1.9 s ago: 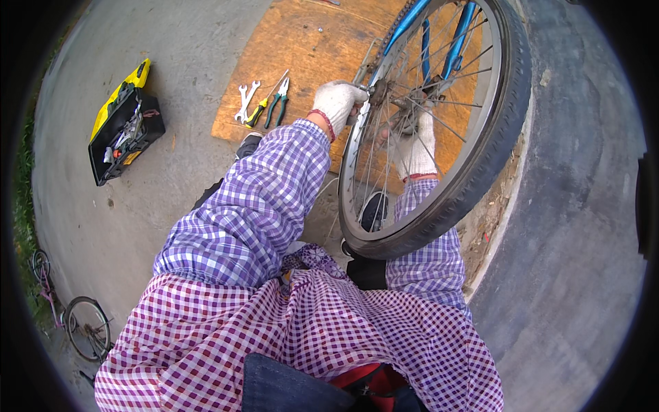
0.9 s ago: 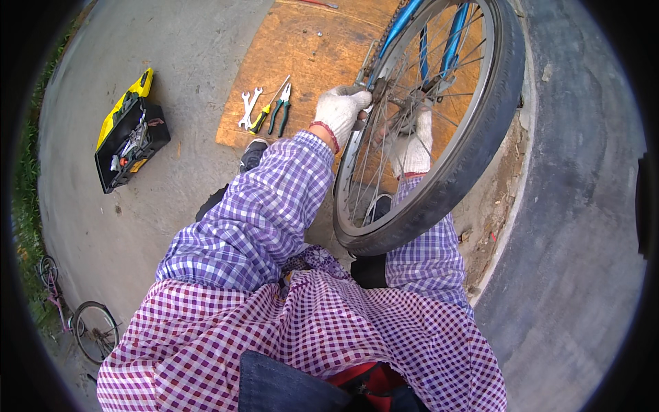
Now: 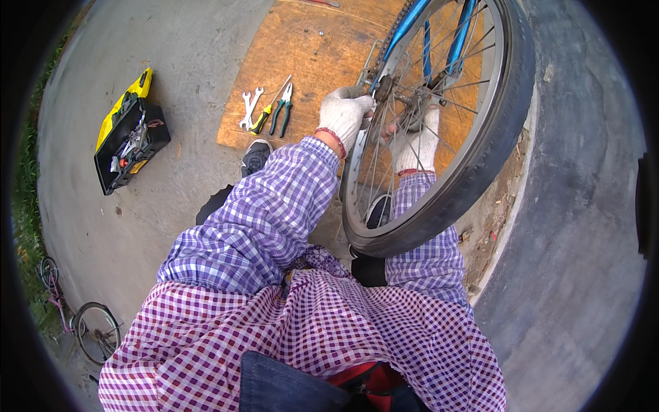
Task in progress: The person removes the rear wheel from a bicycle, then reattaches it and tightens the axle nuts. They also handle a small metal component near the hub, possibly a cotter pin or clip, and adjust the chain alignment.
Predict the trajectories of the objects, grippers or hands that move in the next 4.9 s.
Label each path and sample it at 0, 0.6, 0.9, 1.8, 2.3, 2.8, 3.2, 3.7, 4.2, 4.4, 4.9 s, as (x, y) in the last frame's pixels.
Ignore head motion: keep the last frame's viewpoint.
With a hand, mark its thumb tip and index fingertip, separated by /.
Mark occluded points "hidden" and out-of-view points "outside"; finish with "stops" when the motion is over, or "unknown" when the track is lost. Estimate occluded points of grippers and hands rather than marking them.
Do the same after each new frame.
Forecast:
bicycle rear wheel: (432, 108) (431, 106) (434, 107) (443, 112) (441, 111) (441, 109) (439, 108) (439, 106) (447, 108) (476, 122) (475, 117)
left hand: (372, 101)/(365, 93) (366, 95)/(367, 94) (364, 95)/(369, 98) (368, 91)/(374, 96) (377, 100)/(371, 94) (374, 95)/(369, 92) (372, 94)/(368, 89) (371, 92)/(370, 95) (380, 91)/(379, 96) (423, 94)/(420, 98) (462, 120)/(461, 119)
right hand: (437, 110)/(405, 116) (437, 107)/(404, 112) (440, 107)/(407, 110) (444, 111)/(415, 110) (445, 111)/(415, 110) (443, 108)/(414, 109) (442, 107)/(415, 107) (442, 105)/(412, 107) (451, 106)/(420, 106) (483, 114)/(460, 108) (504, 128)/(485, 127)

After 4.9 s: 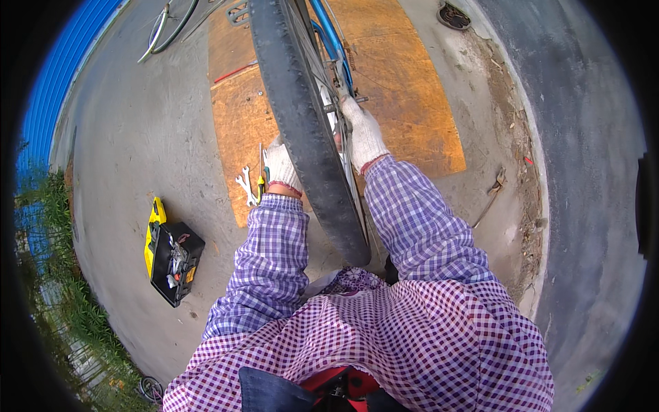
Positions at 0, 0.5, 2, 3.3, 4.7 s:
bicycle rear wheel: (311, 118) (298, 127) (303, 145) (304, 147) (294, 148)
bicycle chain: hidden hidden (270, 85) (273, 101) (261, 111)
left hand: (295, 135)/(305, 129) (286, 138)/(293, 140) (243, 155)/(239, 153) (269, 177)/(264, 172) (264, 176)/(269, 177)
right hand: (344, 100)/(339, 111) (336, 112)/(333, 119) (301, 141)/(291, 147) (302, 144)/(289, 144) (292, 146)/(280, 149)

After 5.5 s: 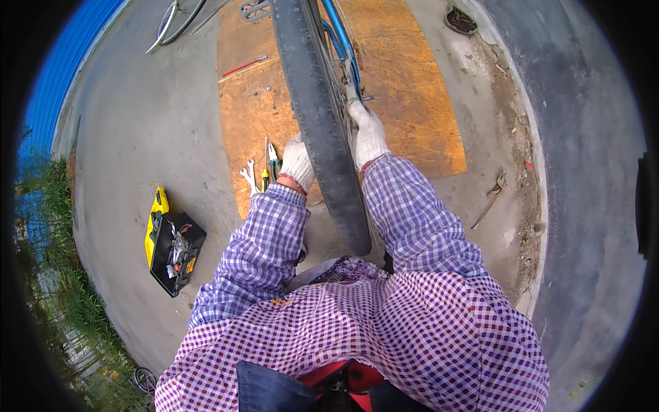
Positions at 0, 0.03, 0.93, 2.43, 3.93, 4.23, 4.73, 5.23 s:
bicycle rear wheel: (322, 115) (321, 115) (321, 110) (309, 106) (300, 119) (298, 107) (311, 114) (309, 124)
left hand: (322, 128)/(332, 131) (323, 130)/(334, 133) (313, 140)/(316, 138) (300, 124)/(296, 116) (278, 192)/(277, 200) (274, 194)/(281, 205) (278, 198)/(287, 207) (284, 200)/(285, 193)
right hand: (352, 102)/(345, 109) (352, 103)/(345, 110) (344, 99)/(334, 108) (346, 95)/(338, 108) (281, 123)/(273, 124) (272, 119)/(266, 120) (284, 121)/(277, 122) (291, 133)/(283, 129)

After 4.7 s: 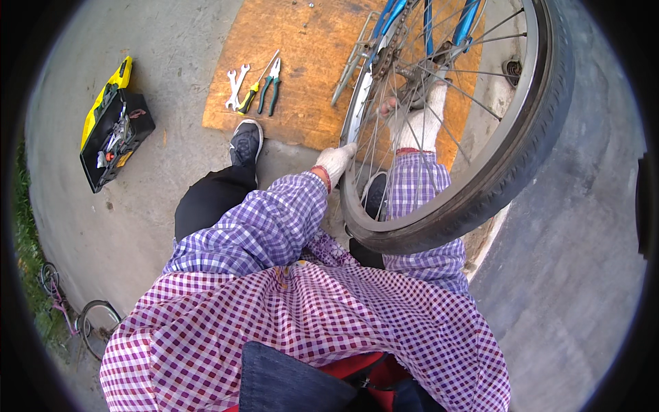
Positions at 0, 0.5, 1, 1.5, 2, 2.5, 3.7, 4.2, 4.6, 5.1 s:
bicycle rear wheel: (449, 91) (439, 97) (447, 88) (450, 81) (452, 82) (455, 86) (479, 140) (457, 92) (481, 80) (463, 69)
left hand: (354, 143)/(349, 157) (353, 148)/(352, 142) (368, 134)/(364, 140) (370, 129)/(363, 135) (375, 129)/(367, 136) (381, 128)/(372, 136) (436, 223)/(449, 216) (343, 66)/(341, 64) (358, 43)/(354, 40) (328, 38)/(327, 35)

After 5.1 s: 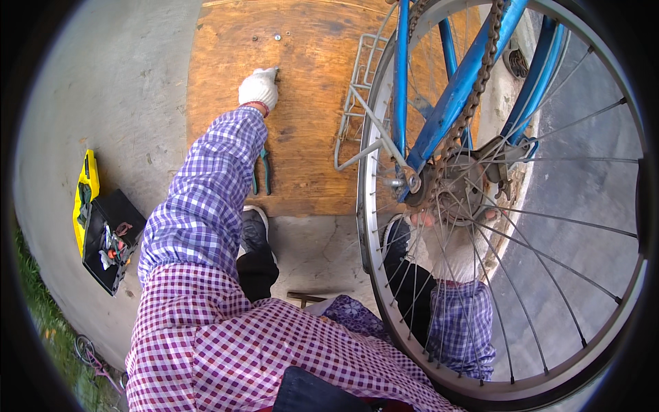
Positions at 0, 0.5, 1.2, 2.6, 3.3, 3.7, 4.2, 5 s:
bicycle rear wheel: (489, 201) (499, 199) (520, 251) (480, 176) (502, 180) (502, 175) (506, 157) (496, 148)
small metal bolt with nut: (277, 70) (277, 70) hidden hidden hidden (535, 224) (551, 203) (544, 188)
left hand: (272, 80)/(273, 72) (270, 83)/(267, 79) (350, 88)/(335, 87) (491, 222)/(480, 215) (520, 239)/(505, 234) (524, 222)/(513, 218) (537, 208)/(524, 198) (531, 196)/(515, 184)
right hand: (509, 212)/(463, 165) (506, 210)/(464, 170) (547, 228)/(521, 208) (527, 203)/(499, 199) (544, 204)/(517, 198) (544, 200)/(514, 197) (541, 185)/(530, 191) (524, 197)/(520, 190)

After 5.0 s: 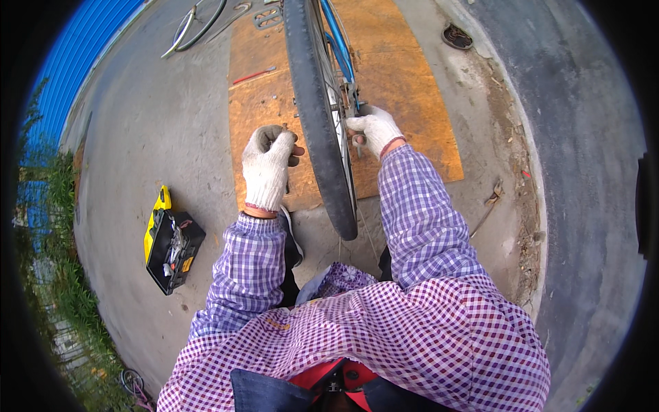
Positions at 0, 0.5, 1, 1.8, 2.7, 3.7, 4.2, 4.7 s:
small metal bolt with nut: (284, 127) (284, 118) (254, 138) (271, 154) (267, 151) (272, 151) (270, 153) (276, 151)
left hand: (288, 133)/(287, 133) (286, 124)/(286, 124) (250, 145)/(238, 137) (267, 166)/(258, 151) (263, 162)/(253, 149) (266, 163)/(253, 152) (264, 165)/(256, 149) (272, 164)/(264, 148)
right hand: (347, 118)/(349, 115) (356, 114)/(356, 116) (338, 96)/(335, 98) (272, 140)/(275, 150) (271, 136)/(272, 150) (278, 147)/(277, 146) (275, 155)/(275, 146) (278, 145)/(277, 146)

